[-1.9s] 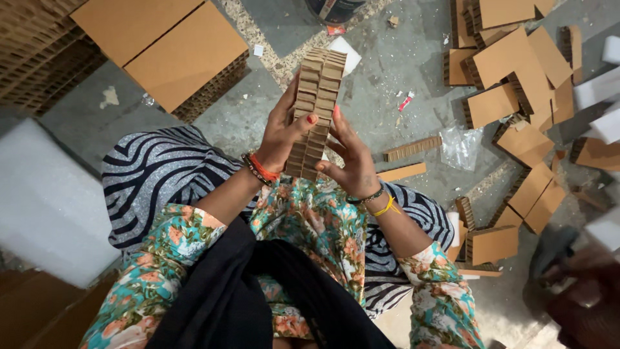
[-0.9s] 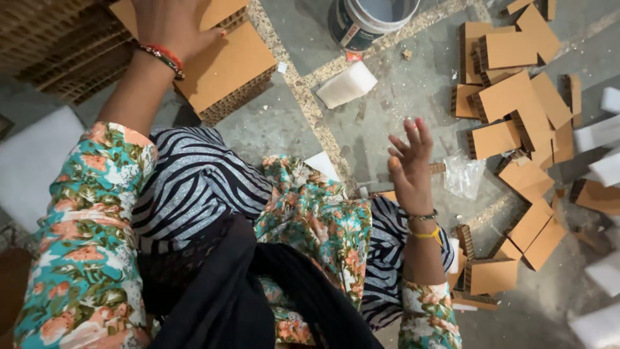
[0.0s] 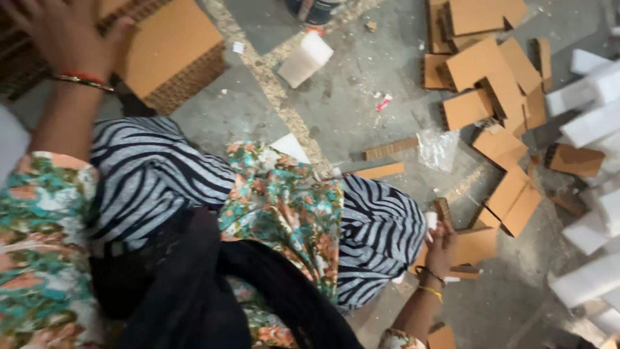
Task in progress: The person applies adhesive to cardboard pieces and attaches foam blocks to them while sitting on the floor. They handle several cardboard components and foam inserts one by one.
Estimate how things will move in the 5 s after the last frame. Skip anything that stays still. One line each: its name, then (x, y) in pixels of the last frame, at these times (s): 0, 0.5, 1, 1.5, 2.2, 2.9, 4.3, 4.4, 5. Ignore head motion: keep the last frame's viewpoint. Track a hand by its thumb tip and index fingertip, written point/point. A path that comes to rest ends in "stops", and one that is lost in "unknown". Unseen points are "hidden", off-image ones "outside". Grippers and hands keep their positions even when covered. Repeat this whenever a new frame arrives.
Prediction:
double-layer honeycomb cardboard block: (105, 6) outside outside outside stops
white foam block: (305, 59) (305, 59) (305, 59) (305, 59) outside hidden (305, 104) (313, 87) (351, 77)
brown honeycomb cardboard piece: (422, 257) (477, 236) (517, 242) (234, 72) (187, 53) (192, 71) (222, 65) (224, 84) (233, 101)
right hand: (439, 226)/(444, 219) (408, 226)/(432, 227) (419, 229)/(430, 226) (273, 133)/(279, 102) outside unknown

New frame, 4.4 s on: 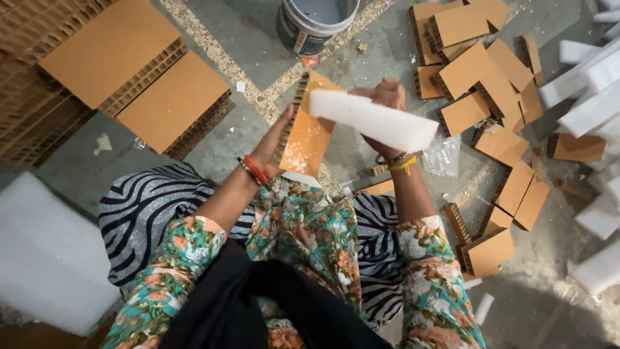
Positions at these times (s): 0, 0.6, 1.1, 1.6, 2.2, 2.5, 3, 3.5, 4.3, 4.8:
white foam block: (373, 119) (402, 109) (376, 116) (360, 119) (331, 149) (363, 120) (368, 11) (346, 71) stops
brown honeycomb cardboard piece: (308, 124) (319, 137) (292, 107) (295, 106) (291, 97) (277, 97) (270, 97) (266, 88) (279, 88) (294, 102)
brown honeycomb cardboard piece: (490, 252) (490, 252) (490, 252) (490, 252) (490, 252) (490, 252) (490, 252) (490, 252) (471, 248) (503, 211)
left hand: (288, 106)/(313, 107) (302, 114)/(323, 120) (265, 89)/(294, 88) (265, 95)/(297, 90) (262, 96)/(295, 97) (245, 84)/(281, 84) (237, 84)/(274, 82) (233, 86)/(264, 78) (249, 90)/(274, 76) (263, 102)/(290, 94)
right hand: (351, 106)/(361, 103) (371, 109)/(395, 89) (345, 123)/(355, 106) (334, 125)/(344, 113) (312, 159)/(320, 134) (351, 116)/(361, 101) (362, 25)/(397, 2) (338, 113)/(355, 80) (468, 246)/(494, 249) (462, 194)/(495, 189)

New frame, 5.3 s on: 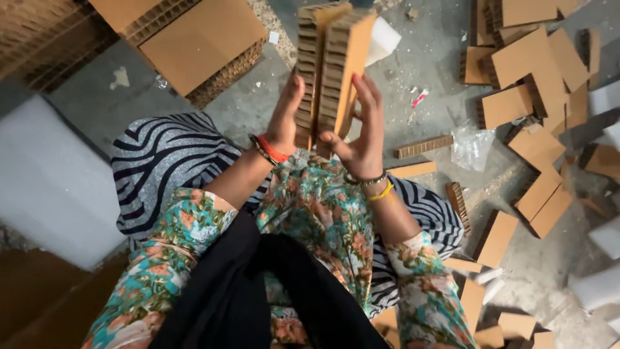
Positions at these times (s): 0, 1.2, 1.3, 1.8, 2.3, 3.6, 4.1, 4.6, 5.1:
brown honeycomb cardboard piece: (310, 76) (332, 89) (331, 89) (315, 92) (302, 84) (296, 52) (221, 25) (195, 36) (195, 36)
brown honeycomb cardboard piece: (346, 80) (357, 86) (356, 86) (346, 87) (325, 87) (322, 58) (242, 61) hidden hidden
brown honeycomb cardboard piece: hidden hidden hidden hidden hidden hidden hidden (469, 252) (512, 236)
left hand: (299, 77)/(321, 58) (326, 102)/(325, 61) (326, 101)/(324, 61) (306, 81)/(331, 71) (294, 72)/(310, 56) (311, 84)/(277, 4) (246, 55)/outside unknown
right hand: (319, 136)/(360, 77) (330, 148)/(368, 90) (331, 148)/(368, 89) (335, 132)/(362, 81) (320, 138)/(338, 83) (329, 133)/(365, 98) (477, 183)/(496, 173) (464, 263)/(487, 265) (482, 243)/(511, 247)

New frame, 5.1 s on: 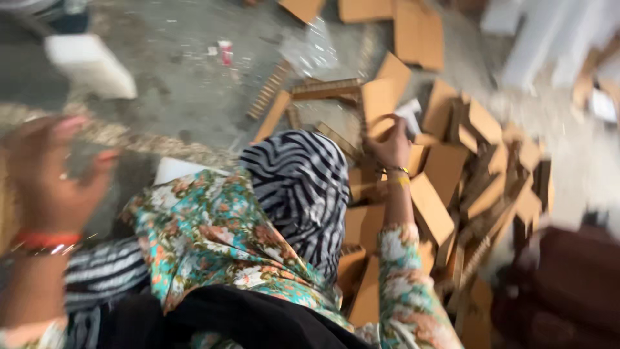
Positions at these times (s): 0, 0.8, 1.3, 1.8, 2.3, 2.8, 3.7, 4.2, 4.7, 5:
white foam block: (90, 66) (87, 85) outside (57, 39) (140, 119) (126, 156) (160, 77) (145, 193) (111, 142) (125, 217)
brown honeycomb cardboard piece: (379, 107) (57, 178) (55, 177) (74, 160) (57, 157) (55, 160) (78, 178) (19, 166) (90, 173) (34, 169)
right hand: (363, 135)/(387, 115) (68, 114)/(63, 77) outside unknown

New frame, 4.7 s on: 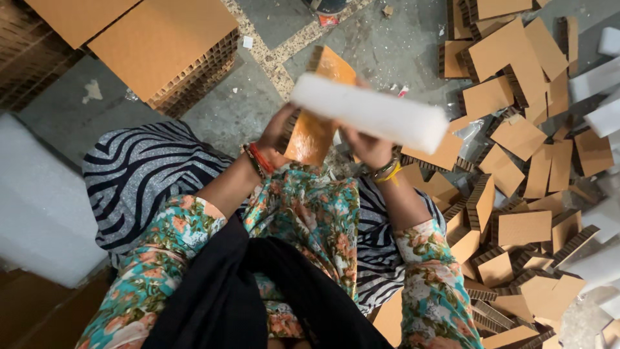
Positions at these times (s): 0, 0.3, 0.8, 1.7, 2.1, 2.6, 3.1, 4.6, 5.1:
white foam block: (369, 112) (348, 165) (407, 96) (323, 48) stops
brown honeycomb cardboard piece: (318, 111) (305, 85) (317, 122) (258, 61) (272, 73) (292, 82) (309, 95) (305, 61) (202, 23)
brown honeycomb cardboard piece: (436, 150) (436, 150) (436, 150) (436, 150) (423, 141) (451, 66) (320, 89) (296, 85) hidden
left hand: (296, 95)/(324, 95) (276, 74)/(311, 76) (304, 99)/(330, 106) (240, 51)/(281, 50) (250, 59)/(287, 60) (279, 88)/(289, 66) (304, 123)/(298, 67) (296, 103)/(274, 39) unknown
right hand: (342, 123)/(357, 98) (336, 173)/(328, 150) (370, 98)/(397, 69) (391, 98)/(405, 65) (424, 159)/(434, 118) (411, 97)/(462, 67) (308, 137)/(347, 70) (334, 142)/(372, 89) (411, 156)/(447, 127)

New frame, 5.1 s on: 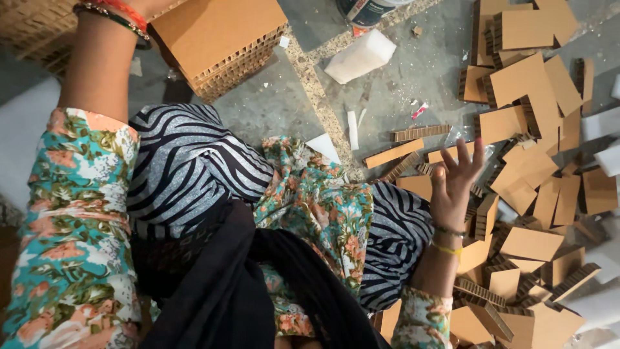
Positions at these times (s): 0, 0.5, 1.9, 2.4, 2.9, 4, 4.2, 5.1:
white foam block: (360, 56) (360, 56) (360, 56) hidden hidden (369, 109) (392, 93) (395, 113)
brown honeycomb cardboard piece: (239, 5) outside stops
brown honeycomb cardboard piece: (486, 215) (486, 215) (287, 102) (299, 99) (309, 99) (314, 91) (318, 114) (313, 127)
right hand: (439, 168)/(481, 143) (473, 222)/(507, 216) (350, 107)/(381, 79) unknown

